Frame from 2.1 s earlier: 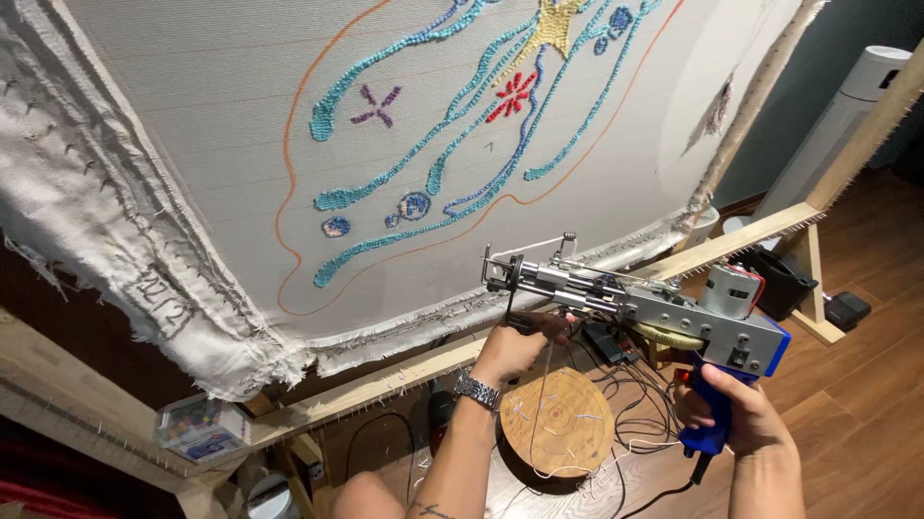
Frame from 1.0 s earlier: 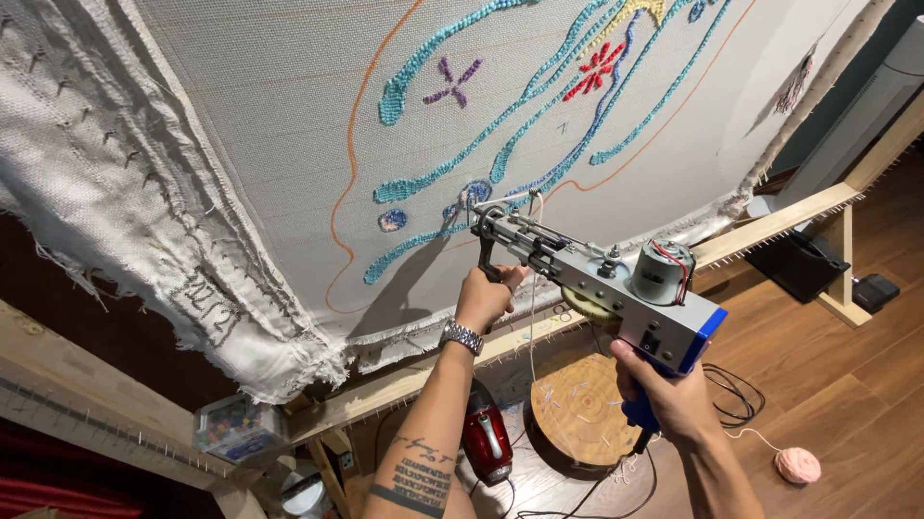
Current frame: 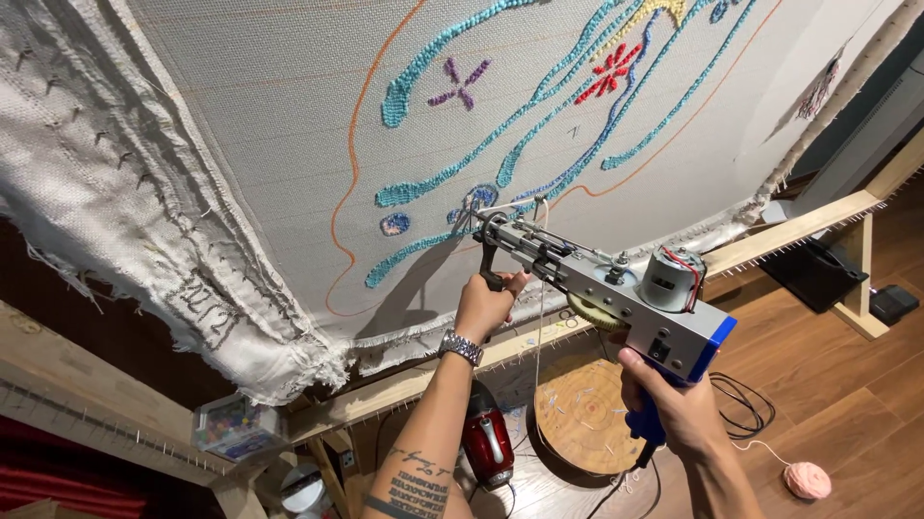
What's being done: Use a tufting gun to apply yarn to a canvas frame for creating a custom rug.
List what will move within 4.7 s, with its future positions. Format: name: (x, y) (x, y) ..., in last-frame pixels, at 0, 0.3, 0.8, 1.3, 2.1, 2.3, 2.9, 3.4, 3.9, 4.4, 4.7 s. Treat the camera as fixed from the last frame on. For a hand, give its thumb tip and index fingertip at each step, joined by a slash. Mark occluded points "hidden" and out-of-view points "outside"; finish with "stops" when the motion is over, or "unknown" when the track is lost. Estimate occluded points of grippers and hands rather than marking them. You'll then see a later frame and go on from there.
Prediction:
silver and blue tufting gun: (618, 300) (615, 296) (562, 287) (550, 277) (547, 271) (550, 271) (560, 273) (631, 308) (665, 325) (677, 310) (684, 311)
left hand: (527, 271)/(524, 295) (524, 270)/(520, 295) (485, 256)/(460, 275) (455, 236)/(417, 258) (452, 225)/(422, 246) (451, 222)/(426, 242) (463, 225)/(432, 251) (548, 278)/(554, 282) (571, 287)/(568, 297) (552, 278)/(572, 256) (459, 208)/(476, 214)
right hand: (621, 353)/(638, 389) (618, 351)/(626, 360) (556, 340)/(572, 348) (539, 334)/(539, 330) (538, 348)/(548, 341) (539, 338)/(545, 349) (553, 342)/(553, 345) (632, 377)/(638, 374) (668, 390)/(652, 365) (668, 389)/(670, 411) (677, 389)/(684, 424)

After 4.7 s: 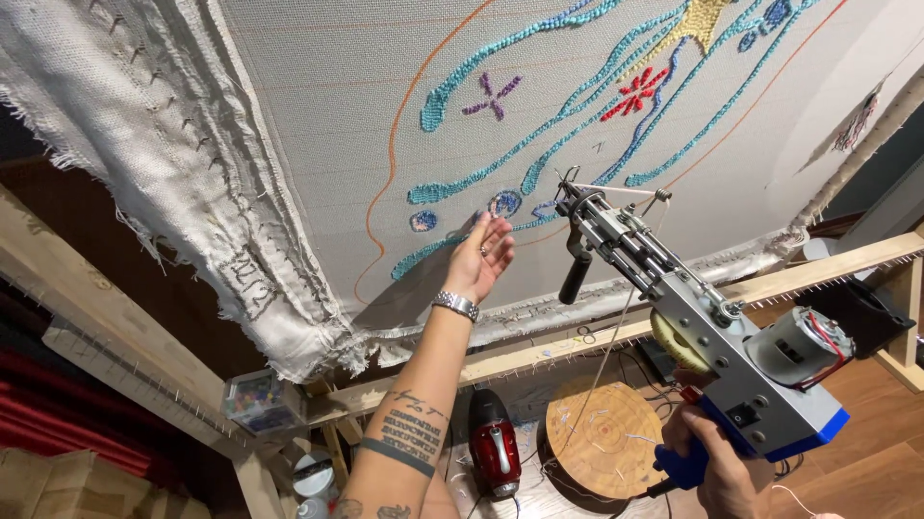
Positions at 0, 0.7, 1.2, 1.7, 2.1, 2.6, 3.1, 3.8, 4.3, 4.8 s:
silver and blue tufting gun: (702, 332) (690, 332) (694, 337) (683, 340) (677, 348) (679, 331) (676, 325) (683, 327) stops
left hand: (487, 216)/(503, 222) (504, 219)/(497, 219) (493, 195)/(489, 194) (541, 291)/(542, 272) (580, 310)/(584, 321) (575, 311)/(578, 308) (570, 299)/(572, 310) (575, 305)/(573, 303) (541, 327)/(572, 318) (571, 309)/(582, 309)
right hand: (690, 409)/(694, 445) (682, 406)/(669, 388) (686, 413)/(674, 393) (679, 419)/(663, 392) (680, 429)/(653, 396) (689, 406)/(662, 387) (686, 399)/(669, 387) (694, 401)/(658, 375) (698, 400)/(660, 379) (697, 401)/(674, 393)

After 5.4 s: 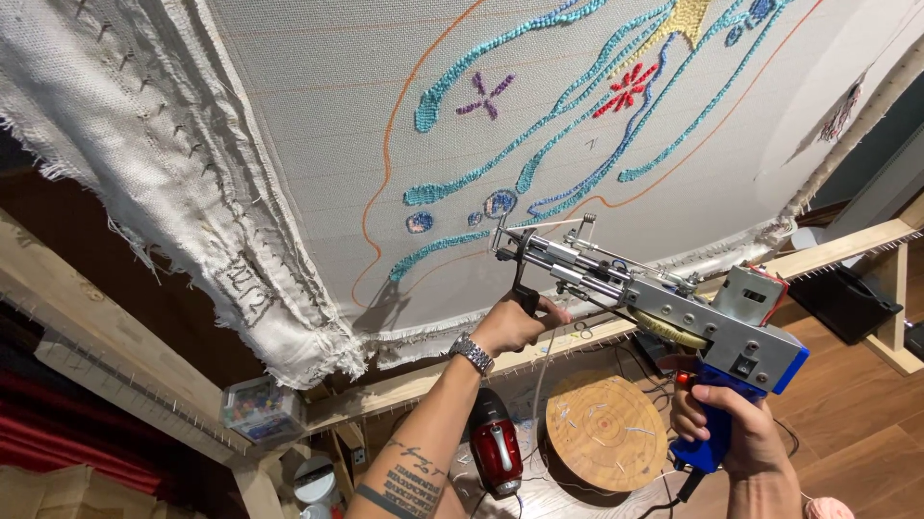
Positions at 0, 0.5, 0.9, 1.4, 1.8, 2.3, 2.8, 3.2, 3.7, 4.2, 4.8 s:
silver and blue tufting gun: (679, 314) (639, 302) (629, 293) (615, 286) (568, 284) (566, 282) (565, 278) (567, 276) (570, 265) (600, 272) (667, 301)
left hand: (539, 325)/(567, 328) (565, 287)/(562, 296) (561, 282)/(558, 290) (553, 275)/(548, 280) (516, 259)/(512, 255) (516, 247)/(511, 250) (512, 243)/(507, 244) (516, 240)/(512, 240) (515, 233)/(510, 234) (537, 251)/(521, 246) (587, 272)/(591, 283)
right hand: (698, 391)/(678, 386) (649, 375)/(647, 364) (638, 364)/(629, 351) (620, 346)/(608, 331) (564, 339)/(572, 339) (559, 337)/(570, 347) (559, 337)/(565, 352) (556, 328)/(552, 322) (562, 324)/(560, 339) (597, 340)/(600, 346) (670, 371)/(657, 346)

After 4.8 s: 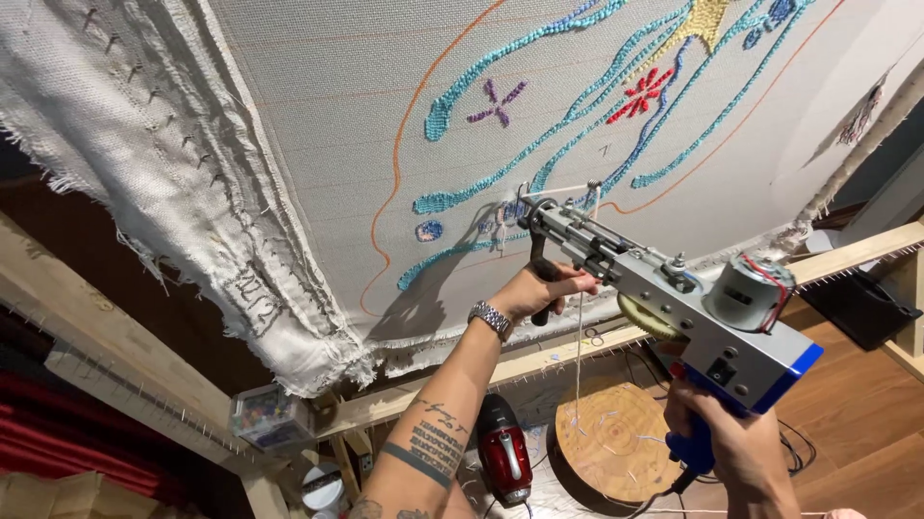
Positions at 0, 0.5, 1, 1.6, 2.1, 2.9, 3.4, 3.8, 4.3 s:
silver and blue tufting gun: (674, 311) (693, 313) (695, 321) (673, 317) (675, 319) (668, 314) (663, 305) (655, 303) (645, 299)
left hand: (593, 280)/(596, 291) (544, 245)/(548, 270) (501, 217)/(508, 230) (514, 229)/(505, 238) (500, 221)/(500, 223) (562, 304)/(572, 279) (591, 301)/(586, 306) (585, 306)/(583, 309) (582, 300)/(579, 303)
right hand: (678, 384)/(665, 358) (695, 394)/(681, 355) (692, 398)/(679, 369) (678, 393)/(663, 364) (679, 395)/(667, 370) (676, 390)/(660, 367) (675, 381)/(660, 355) (665, 376)/(647, 347) (655, 371)/(655, 371)

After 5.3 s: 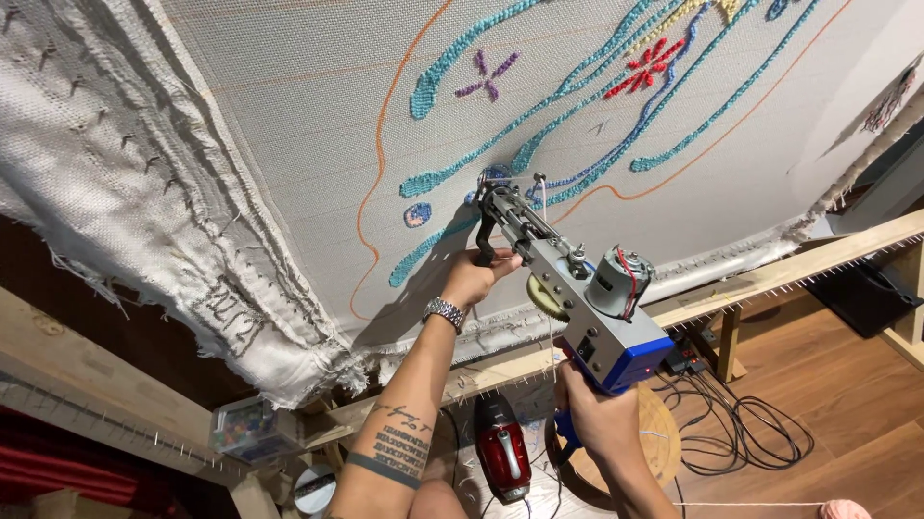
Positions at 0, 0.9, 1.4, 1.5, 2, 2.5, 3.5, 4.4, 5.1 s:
silver and blue tufting gun: (575, 297) (580, 282) (628, 296) (650, 305) (699, 329) (706, 335) (799, 334) (681, 324) (637, 302)
left hand: (522, 261)/(514, 258) (523, 240)/(520, 240) (563, 273)/(546, 267) (572, 284)/(550, 277) (621, 300)/(606, 300) (619, 299)/(623, 314) (664, 290)/(669, 295) (592, 299)/(599, 308) (562, 273)/(566, 285)
right hand: (565, 365)/(566, 365) (570, 353)/(566, 379) (626, 380)/(631, 394) (653, 392)/(652, 396) (705, 423)/(685, 389) (718, 434)/(703, 402) (792, 442)/(760, 417) (697, 412)/(680, 394) (651, 383)/(650, 374)

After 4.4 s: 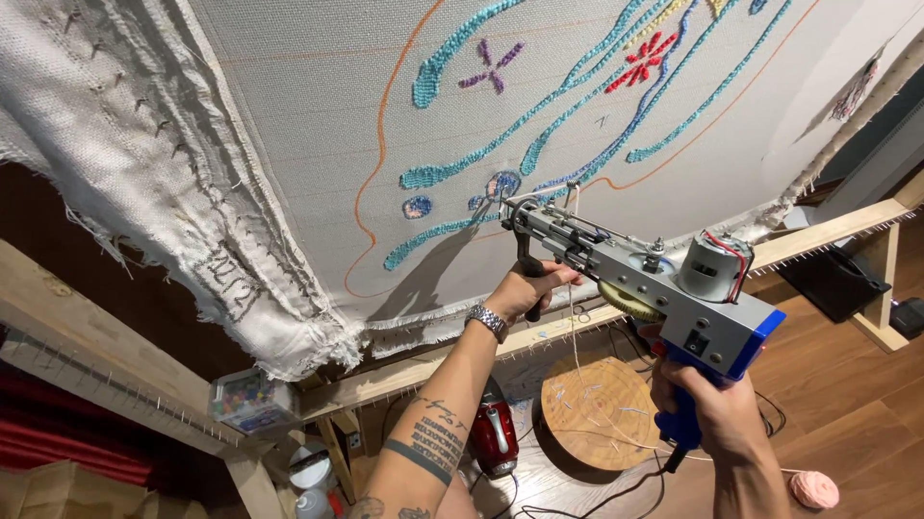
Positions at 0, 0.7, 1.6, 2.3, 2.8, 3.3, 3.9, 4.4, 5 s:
silver and blue tufting gun: (653, 288) (614, 272) (576, 261) (631, 274) (670, 303) (698, 317) (727, 306) (716, 310) (722, 315)
left hand: (573, 271)/(579, 280) (546, 249)/(550, 261) (508, 219)/(517, 228) (565, 253)/(563, 253) (599, 269)/(592, 279) (618, 281)/(626, 270) (493, 206)/(515, 213) (514, 203)/(532, 225) (541, 218)/(554, 226)
right hand: (666, 364)/(651, 350) (625, 343)/(624, 335) (575, 326)/(588, 335) (638, 344)/(638, 334) (686, 374)/(683, 361) (712, 392)/(711, 369) (738, 396)/(710, 353) (726, 400)/(703, 368) (732, 406)/(710, 370)

